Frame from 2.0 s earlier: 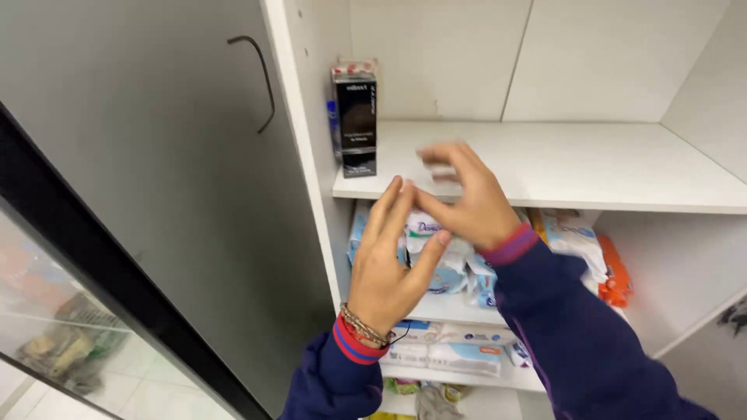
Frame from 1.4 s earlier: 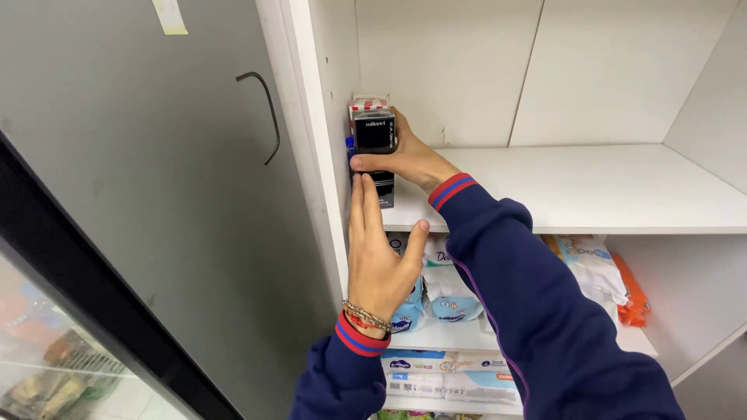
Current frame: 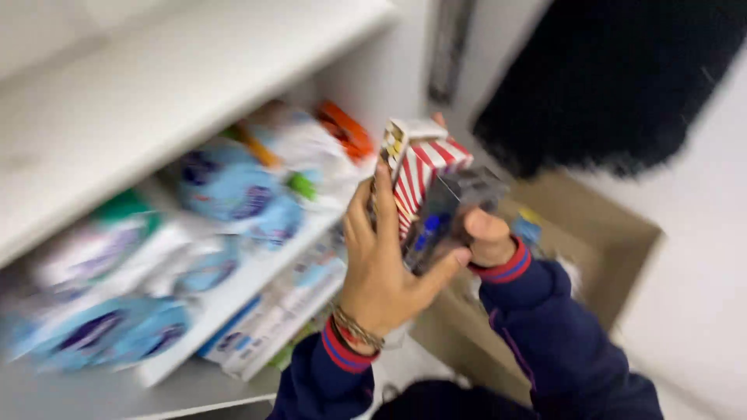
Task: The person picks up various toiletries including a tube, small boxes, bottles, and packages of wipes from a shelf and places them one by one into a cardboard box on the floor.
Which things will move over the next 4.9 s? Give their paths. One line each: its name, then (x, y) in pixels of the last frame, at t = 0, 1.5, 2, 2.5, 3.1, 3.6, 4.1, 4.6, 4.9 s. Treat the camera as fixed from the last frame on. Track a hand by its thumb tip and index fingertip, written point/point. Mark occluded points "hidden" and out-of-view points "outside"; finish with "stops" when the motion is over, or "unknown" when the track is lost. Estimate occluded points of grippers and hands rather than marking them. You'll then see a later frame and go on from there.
bunch of small boxes (black, red-striped and white): (434, 196) (512, 335) (503, 346) (483, 358) (480, 357) (493, 347) (525, 323) hidden hidden
left hand: (464, 254)/(380, 167) (517, 364)/(509, 325) (497, 363)/(502, 327) (483, 362)/(494, 341) (471, 352)/(483, 336) (521, 310)/(528, 277) (505, 229)/(496, 191) (339, 278)/(302, 233) (276, 315)/(223, 274)
right hand: (468, 218)/(435, 120) (500, 346)/(528, 316) (504, 356)/(517, 330) (486, 374)/(491, 347) (484, 375)/(487, 347) (524, 311)/(535, 283) (502, 230)/(501, 198) (335, 265)/(321, 242) (275, 293)/(257, 266)

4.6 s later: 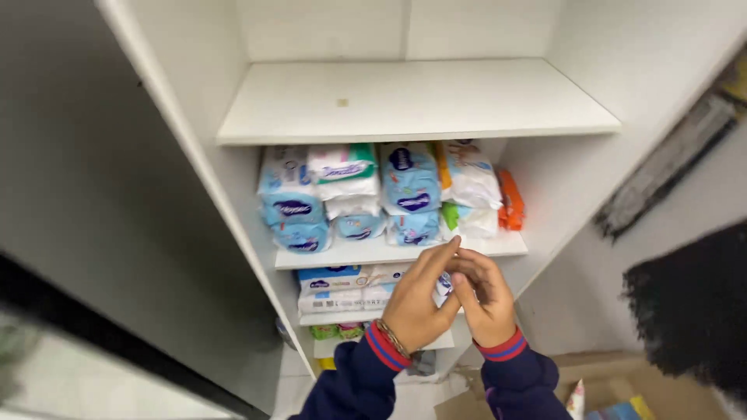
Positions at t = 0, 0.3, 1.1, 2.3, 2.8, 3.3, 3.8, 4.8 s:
white and teal Doncella pack: (343, 166) (343, 166) (343, 166) (369, 211) (416, 273) (451, 270) (495, 212) outside
white and teal Doncella pack with pink stripe: (348, 190) (348, 190) (348, 190) (375, 277) (372, 244) (350, 251) (458, 292) outside
left hand: (462, 284)/(460, 237) (408, 274)/(400, 225) (385, 267)/(392, 243) (369, 261)/(366, 235) (374, 296)/(355, 240) (354, 269)/(347, 235) (447, 292)/(446, 239) outside/(560, 407)
right hand: (459, 278)/(460, 256) (409, 264)/(410, 239) (410, 270)/(417, 237) (425, 243)/(402, 225) (427, 276)/(408, 257) (459, 279)/(453, 258) (492, 339)/(478, 278) outside

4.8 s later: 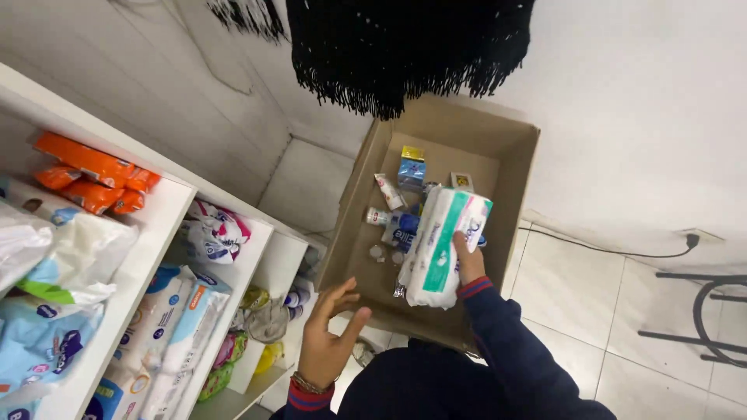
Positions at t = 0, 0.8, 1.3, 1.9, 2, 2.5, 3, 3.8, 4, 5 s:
white and teal Doncella pack: (420, 239) (366, 251) (353, 274) hidden hidden hidden (349, 271) stops
white and teal Doncella pack with pink stripe: (449, 247) (356, 282) (359, 299) hidden hidden hidden (350, 297) stops
Babysec pack with orange stripe: (21, 239) (21, 239) (21, 239) (21, 239) (21, 239) (21, 239) (15, 215) (79, 253) (131, 266) (403, 199)
Babysec pack with green stripe: (72, 257) (72, 257) (72, 257) (72, 257) (72, 257) (72, 257) (72, 257) (168, 315) (209, 327) (283, 225)
left hand: (365, 313)/(352, 280) (336, 318)/(336, 303) (333, 320)/(334, 305) (152, 372)/(108, 348) (115, 397)/(42, 391) outside (104, 376)/(74, 367) (99, 344)/(187, 285) (117, 329)/(175, 266) (322, 245)/(267, 211)
right hand: (455, 236)/(452, 233) (360, 300)/(381, 258) (367, 296)/(374, 265) (201, 313)/(170, 309) (162, 333)/(123, 328) (103, 309)/(31, 298) (109, 233)/(76, 240) (184, 265)/(184, 267) (223, 288)/(225, 290) (440, 298)/(460, 185)

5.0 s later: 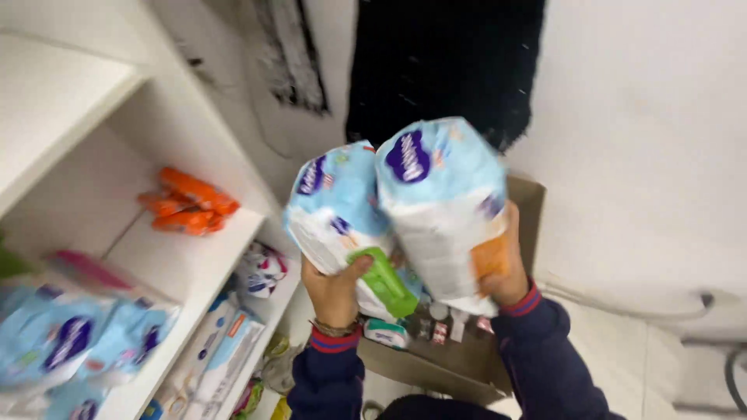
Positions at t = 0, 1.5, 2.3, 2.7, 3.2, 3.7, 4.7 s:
Babysec pack with orange stripe: (446, 210) (419, 186) stops
Babysec pack with green stripe: (348, 231) (460, 217) (457, 195) stops
left hand: (374, 252)/(329, 226) (438, 200)/(457, 215) (434, 238)/(441, 248) (415, 284)/(424, 289) (425, 314)/(431, 316) (439, 271)/(439, 266) (134, 367)/(52, 376)
right hand: (478, 288)/(489, 204) (479, 201)/(476, 186) (464, 215)/(470, 202) (464, 239)/(473, 229) (464, 252)/(477, 246) (446, 240)/(450, 239) (175, 334)/(143, 316)

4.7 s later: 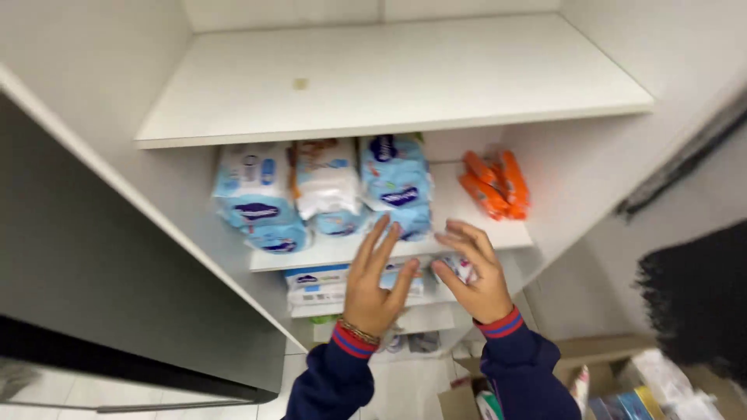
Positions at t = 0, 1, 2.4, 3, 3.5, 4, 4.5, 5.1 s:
blue and white Babysec pack: (394, 171) (425, 184) outside outside stops
white and blue Babysec pack with baby picture: (326, 177) (330, 185) outside outside outside outside outside outside
left hand: (416, 261)/(397, 223) (362, 209)/(330, 178) outside/(565, 387) outside/(591, 407) outside/(669, 408) outside outside (478, 313)/(439, 257)
right hand: (434, 264)/(437, 237) (424, 211)/(469, 185) outside outside outside outside outside (509, 346)/(495, 336)

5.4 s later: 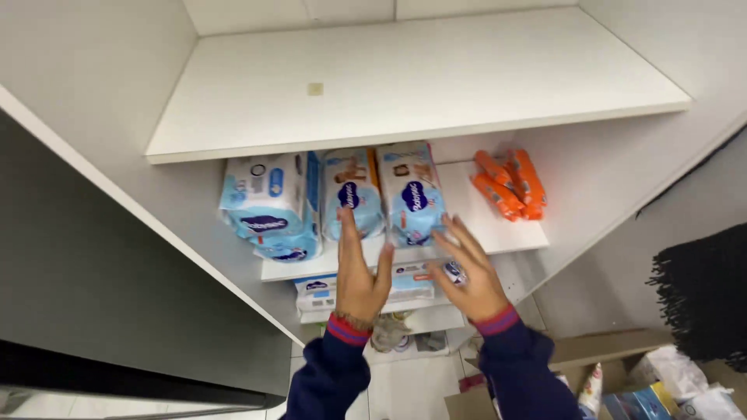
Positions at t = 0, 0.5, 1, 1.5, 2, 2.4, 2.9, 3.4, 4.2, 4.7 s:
blue and white Babysec pack with orange side: (350, 192) (356, 196) (366, 205) (384, 289) (506, 350) outside outside (657, 415) (602, 405) (602, 405)
blue and white Babysec pack with pink side: (411, 192) (411, 196) (434, 210) (523, 323) outside outside outside outside outside outside
left hand: (394, 248)/(350, 209) (400, 221)/(361, 184) (385, 243)/(368, 206) (350, 291)/(353, 279) (476, 358)/(494, 339) outside/(642, 395) outside/(654, 419) outside/(690, 399) (680, 399)/(682, 383) (593, 408)/(603, 391)
right hand: (427, 265)/(430, 234) (396, 230)/(415, 189) (425, 257)/(443, 215) (562, 361)/(563, 339) outside outside outside outside outside (586, 414)/(559, 401)

